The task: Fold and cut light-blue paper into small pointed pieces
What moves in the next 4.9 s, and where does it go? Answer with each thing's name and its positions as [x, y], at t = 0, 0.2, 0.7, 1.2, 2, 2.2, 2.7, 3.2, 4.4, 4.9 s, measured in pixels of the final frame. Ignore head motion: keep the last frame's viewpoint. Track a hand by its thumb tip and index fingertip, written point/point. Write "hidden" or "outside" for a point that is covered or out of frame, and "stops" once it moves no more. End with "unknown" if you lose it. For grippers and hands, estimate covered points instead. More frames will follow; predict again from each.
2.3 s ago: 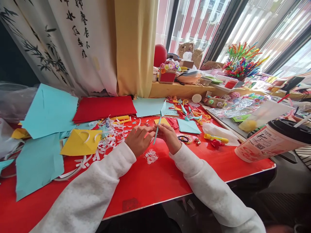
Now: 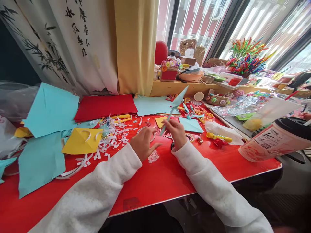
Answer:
light-blue folded paper dart with thin stem: [172, 111] [162, 116] [156, 123] [153, 131] [159, 123] [161, 124] [166, 121] [153, 149] [160, 156] [163, 149]
left hand: [161, 144]/[159, 133] [158, 141]/[160, 135] [153, 138]/[155, 139] [152, 134]/[153, 136] [148, 129]/[148, 133] [149, 130]/[149, 131] [151, 130]/[152, 127] [149, 127]/[150, 128] [148, 125]/[153, 129] [151, 130]/[151, 126]
right hand: [164, 120]/[164, 125] [156, 125]/[156, 131] [152, 130]/[152, 136] [153, 130]/[150, 136] [150, 132]/[149, 135] [153, 130]/[152, 133] [154, 128]/[155, 133] [149, 138]/[147, 136] [150, 135]/[150, 139] [153, 128]/[151, 127]

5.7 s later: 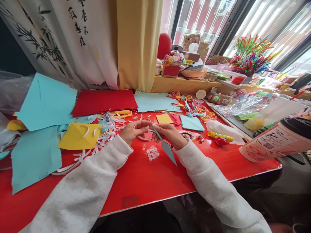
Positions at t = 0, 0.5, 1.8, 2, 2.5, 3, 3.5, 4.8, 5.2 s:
light-blue folded paper dart with thin stem: [165, 146] [165, 144] [164, 147] [164, 146] [164, 147] [161, 144] [164, 145] [156, 125] [155, 114]
left hand: [151, 128]/[152, 124] [150, 127]/[151, 122] [149, 127]/[152, 121] [149, 127]/[152, 121] [150, 129]/[154, 123] [151, 130]/[152, 125] [153, 130]/[153, 128] [147, 125]/[144, 119] [148, 125]/[144, 116]

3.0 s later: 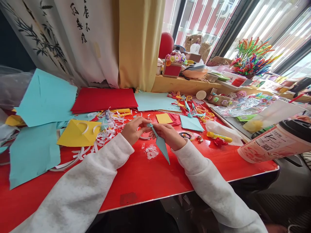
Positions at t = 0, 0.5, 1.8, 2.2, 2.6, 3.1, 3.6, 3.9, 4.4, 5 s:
light-blue folded paper dart with thin stem: [160, 142] [164, 144] [156, 124] [155, 113] [154, 109] [152, 120] [162, 123] [154, 118] [150, 117] [147, 121]
left hand: [150, 128]/[152, 123] [152, 129]/[153, 126] [147, 124]/[144, 117] [147, 123]/[144, 115] [148, 130]/[157, 121] [149, 129]/[153, 126] [144, 131]/[145, 133] [149, 120]/[151, 122] [152, 128]/[152, 121] [151, 136]/[153, 136]

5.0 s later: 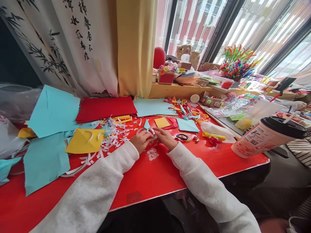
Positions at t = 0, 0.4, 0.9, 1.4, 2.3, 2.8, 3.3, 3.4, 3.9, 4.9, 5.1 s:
light-blue folded paper dart with thin stem: [147, 126] [144, 119] [144, 119] [150, 115] [168, 152] stops
thin white tape roll: [145, 135] [145, 135] [145, 135] [145, 135] [145, 135] [145, 135] [145, 134] [146, 129] [145, 125] [142, 124] [142, 124]
left hand: [152, 139]/[154, 139] [154, 137]/[153, 135] [150, 134]/[150, 133] [151, 130]/[152, 127] unknown
right hand: [154, 132]/[151, 129] [152, 133]/[149, 129] [148, 136]/[145, 134] [154, 134]/[154, 136] [172, 184]/[171, 169] [193, 185]/[185, 161] [153, 139]/[150, 136] [149, 136]/[149, 135] [147, 127]/[144, 127] [145, 130]/[146, 125] [146, 130]/[145, 125]

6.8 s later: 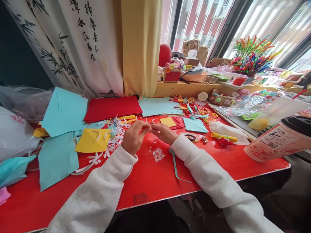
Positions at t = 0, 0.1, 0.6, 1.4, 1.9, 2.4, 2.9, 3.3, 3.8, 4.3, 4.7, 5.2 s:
light-blue folded paper dart with thin stem: [173, 157] [173, 157] [173, 157] [170, 143] [167, 134] [152, 135] [146, 127] [147, 128] [147, 128] [148, 127] [149, 126] [150, 126]
left hand: [150, 128]/[151, 129] [149, 128]/[150, 129] [146, 127]/[148, 125] [151, 129]/[150, 130] [145, 125]/[148, 124] [146, 125]/[149, 123] [142, 123]/[141, 123] [144, 124]/[143, 124] [144, 124]/[144, 124] [144, 124]/[145, 124] [145, 125]/[147, 124] [146, 125]/[148, 122]
right hand: [151, 131]/[146, 128] [150, 136]/[143, 124] [194, 193]/[173, 168] [179, 169]/[171, 170] [152, 160]/[145, 146] [151, 141]/[148, 142] [150, 129]/[143, 127] [150, 131]/[144, 129] [150, 131]/[145, 128] [152, 130]/[146, 127] [152, 130]/[146, 126] [154, 130]/[148, 124]

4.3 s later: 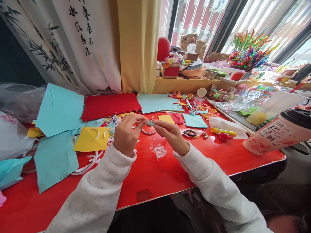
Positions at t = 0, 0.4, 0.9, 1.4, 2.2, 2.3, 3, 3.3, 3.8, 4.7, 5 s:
left hand: [147, 121]/[148, 121] [147, 121]/[149, 120] [148, 122]/[150, 118] [144, 118]/[145, 108] [149, 126]/[152, 121] [150, 127]/[153, 122] [151, 125]/[153, 121] [151, 126]/[154, 122] [152, 126]/[153, 126] stops
right hand: [155, 126]/[148, 123] [155, 126]/[148, 122] [156, 126]/[150, 120] [158, 125]/[151, 119] [156, 128]/[150, 126] [156, 128]/[149, 125] [158, 128]/[151, 126] [158, 128]/[151, 126] [154, 128]/[152, 132] stops

